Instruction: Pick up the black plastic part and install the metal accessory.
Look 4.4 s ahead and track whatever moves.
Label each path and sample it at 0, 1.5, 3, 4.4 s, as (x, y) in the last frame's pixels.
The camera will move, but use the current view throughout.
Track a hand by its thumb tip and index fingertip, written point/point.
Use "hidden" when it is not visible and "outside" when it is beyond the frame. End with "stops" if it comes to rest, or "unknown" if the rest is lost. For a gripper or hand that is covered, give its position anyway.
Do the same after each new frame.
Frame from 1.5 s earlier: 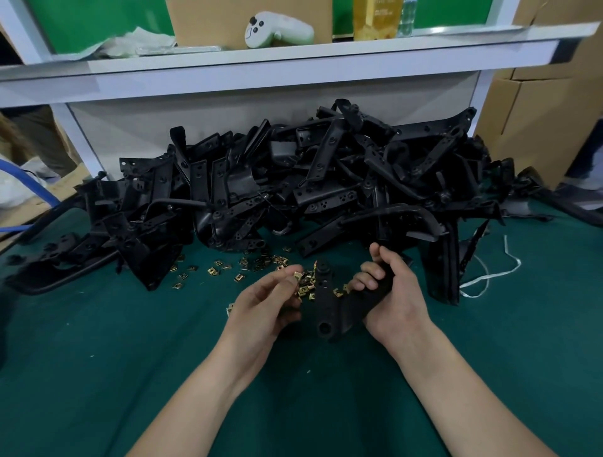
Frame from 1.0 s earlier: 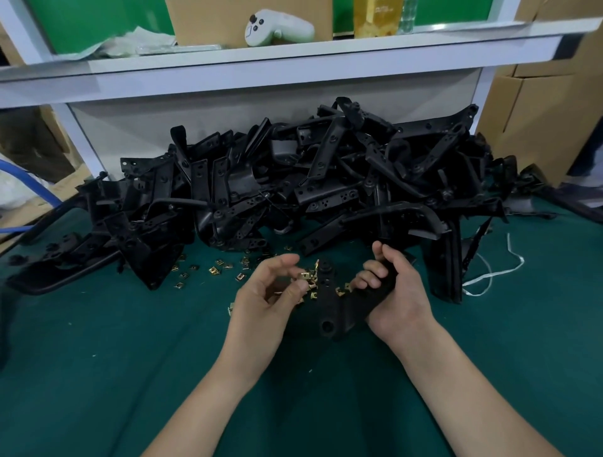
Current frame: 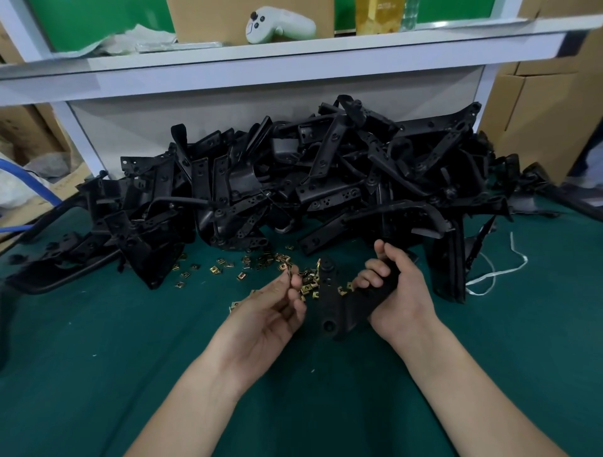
black angled plastic bracket: (352, 304) (352, 308) (354, 305) (325, 351)
brass clip nut: (289, 273) (316, 287) (327, 282) (290, 347)
left hand: (292, 280)/(304, 269) (309, 284)/(316, 280) (296, 300)/(280, 281) (305, 275)/(308, 274)
right hand: (380, 242)/(375, 243) (378, 243)/(372, 243) (385, 244)/(379, 244) (311, 264)/(298, 268)

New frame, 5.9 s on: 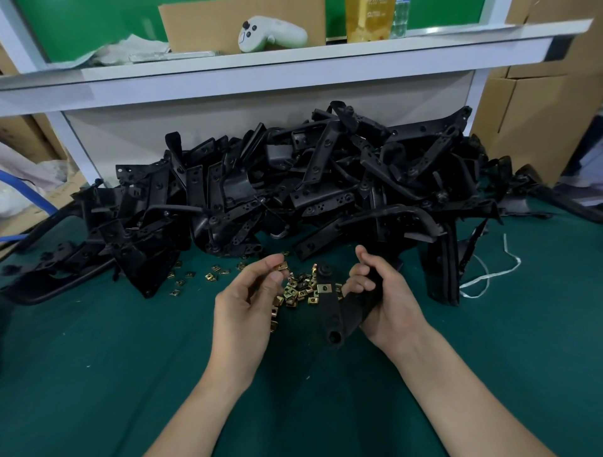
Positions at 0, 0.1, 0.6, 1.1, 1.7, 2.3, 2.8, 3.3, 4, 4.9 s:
brass clip nut: (324, 288) (324, 288) (324, 287) (323, 287) (324, 288) (322, 288) (322, 287) (322, 287) (335, 275) (336, 279)
brass clip nut: (282, 267) (282, 267) (271, 262) (248, 267) (257, 258) (260, 260) (257, 258) (244, 266) (319, 302) (327, 310)
left hand: (275, 273)/(281, 257) (272, 270)/(281, 259) (260, 263)/(280, 266) (258, 273)/(262, 259) (257, 265)/(264, 252) (266, 271)/(264, 249) (260, 265)/(267, 250) (254, 271)/(255, 259) (311, 296)/(321, 301) (324, 304)/(331, 310)
right hand: (358, 251)/(353, 247) (358, 251)/(353, 247) (358, 251)/(354, 247) (358, 251)/(354, 247) (358, 251)/(353, 247) (357, 252)/(354, 246) (358, 251)/(353, 246) (358, 251)/(353, 247) (380, 247)/(375, 245) (391, 244)/(394, 259)

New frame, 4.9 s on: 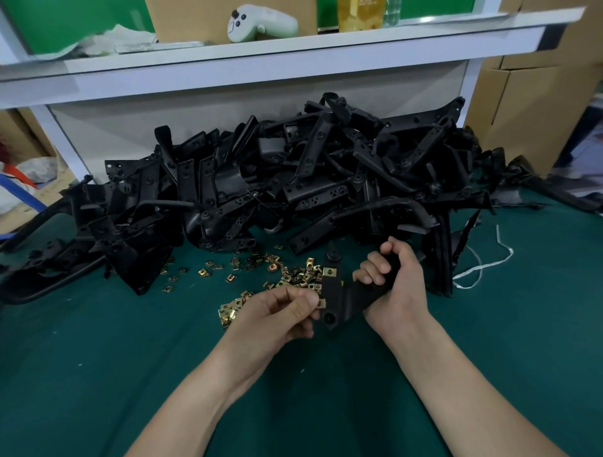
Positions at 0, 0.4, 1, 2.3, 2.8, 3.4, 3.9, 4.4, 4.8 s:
black angled plastic bracket: (354, 297) (353, 299) (350, 297) (341, 305) (344, 303) (329, 277) (303, 283) (324, 313) (322, 311)
brass clip nut: (330, 272) (329, 275) (324, 274) (308, 286) (310, 283) (302, 246) (281, 236) (317, 264) (315, 266)
brass clip nut: (320, 303) (323, 307) (315, 303) (307, 318) (309, 313) (288, 268) (254, 251) (287, 270) (284, 272)
left hand: (317, 297)/(325, 303) (320, 298)/(327, 305) (346, 307)/(322, 327) (334, 299)/(316, 315) (330, 295)/(315, 319) (300, 282)/(298, 278) (254, 264)/(258, 247) (285, 283)/(289, 262) (288, 285)/(289, 267)
right hand: (385, 236)/(387, 251) (387, 237)/(389, 252) (387, 239)/(387, 254) (370, 240)/(368, 256) (374, 241)/(372, 256) (375, 235)/(370, 246) (353, 230)/(333, 231) (306, 282)/(306, 262) (304, 284)/(304, 266)

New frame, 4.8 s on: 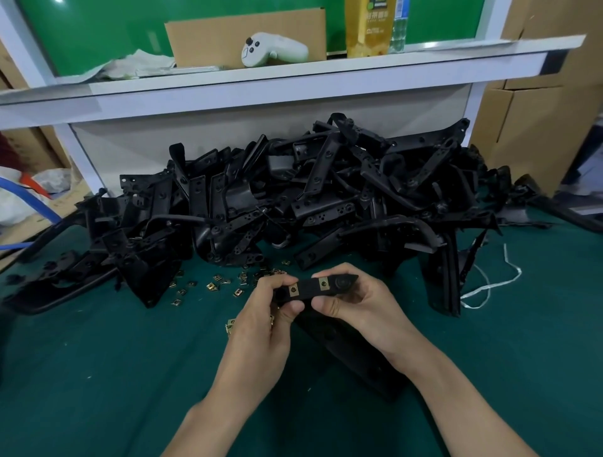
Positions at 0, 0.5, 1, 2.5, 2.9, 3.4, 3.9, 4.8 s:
black angled plastic bracket: (330, 330) (331, 332) (333, 329) (303, 243) (309, 263) (315, 319) (314, 314) (524, 399)
brass clip nut: (323, 284) (322, 285) (326, 280) (321, 293) (320, 280) (319, 272) (324, 280) hidden
brass clip nut: (293, 289) (293, 288) (296, 284) (286, 292) (272, 289) (282, 275) (292, 289) (478, 351)
left hand: (296, 302)/(298, 284) (291, 290)/(303, 289) (300, 292)/(301, 278) (274, 297)/(263, 262) (276, 295)/(269, 278) (285, 294)/(276, 262) (302, 308)/(295, 286) (496, 366)/(482, 353)
right hand: (312, 301)/(312, 284) (309, 302)/(312, 285) (310, 295)/(314, 276) (323, 291)/(318, 281) (311, 292)/(309, 272) (318, 287)/(311, 259) (336, 294)/(313, 274) (516, 316)/(510, 331)

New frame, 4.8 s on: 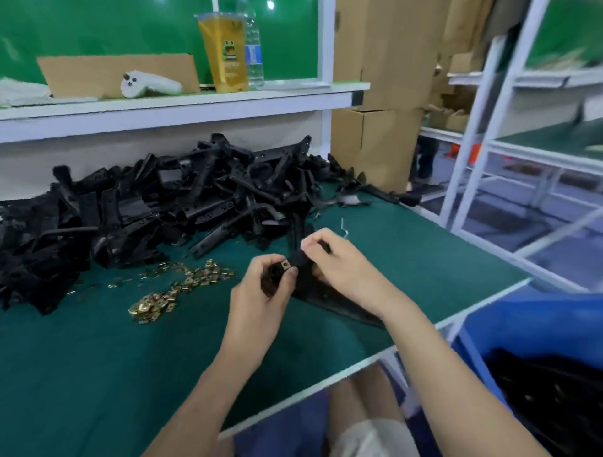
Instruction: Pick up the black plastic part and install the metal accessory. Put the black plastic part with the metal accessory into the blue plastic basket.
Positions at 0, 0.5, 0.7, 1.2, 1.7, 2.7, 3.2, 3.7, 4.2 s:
black angled plastic bracket: (311, 285) outside hidden hidden hidden hidden hidden hidden hidden
black curved plastic bracket: (213, 238) (213, 238) (213, 238) (213, 238) (213, 238) (214, 236) (210, 255) (223, 247) (217, 245)
brass clip nut: hidden hidden hidden hidden hidden (164, 260) (150, 257) (152, 257) (158, 255)
left hand: (292, 269)/(286, 265) outside/(566, 302) (580, 320)/(538, 294) (252, 290)/(234, 267) (191, 281)/(183, 271) (155, 263)/(163, 257) (137, 260)/(150, 256) (139, 260)/(153, 258) (146, 259)/(159, 255)
right hand: (301, 242)/(300, 251) outside outside (269, 261)/(274, 236) (221, 257)/(225, 237) (220, 230)/(218, 223) (214, 246)/(196, 231) (234, 268)/(221, 270) (221, 261)/(209, 248)

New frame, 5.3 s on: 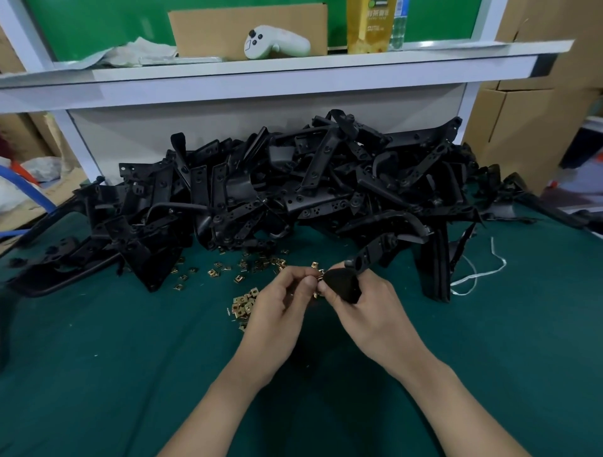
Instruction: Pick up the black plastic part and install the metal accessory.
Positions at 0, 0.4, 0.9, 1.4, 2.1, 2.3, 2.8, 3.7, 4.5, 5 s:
black curved plastic bracket: (347, 278) (359, 268) (331, 285) (325, 293) stops
brass clip nut: (318, 276) (285, 265) (290, 269) (290, 266) (292, 268) (292, 266) (293, 264) (277, 261) stops
left hand: (311, 277)/(323, 280) (275, 264)/(287, 261) (283, 267)/(292, 266) (284, 266)/(296, 264) (286, 268)/(298, 259) (287, 269)/(295, 259) (288, 267)/(295, 257) (277, 261)/(284, 257) (272, 259)/(278, 257) (272, 257)/(276, 251)
right hand: (319, 282)/(325, 284) (331, 276)/(343, 282) (331, 301)/(330, 276) (307, 314)/(323, 285) (312, 315)/(319, 295) stops

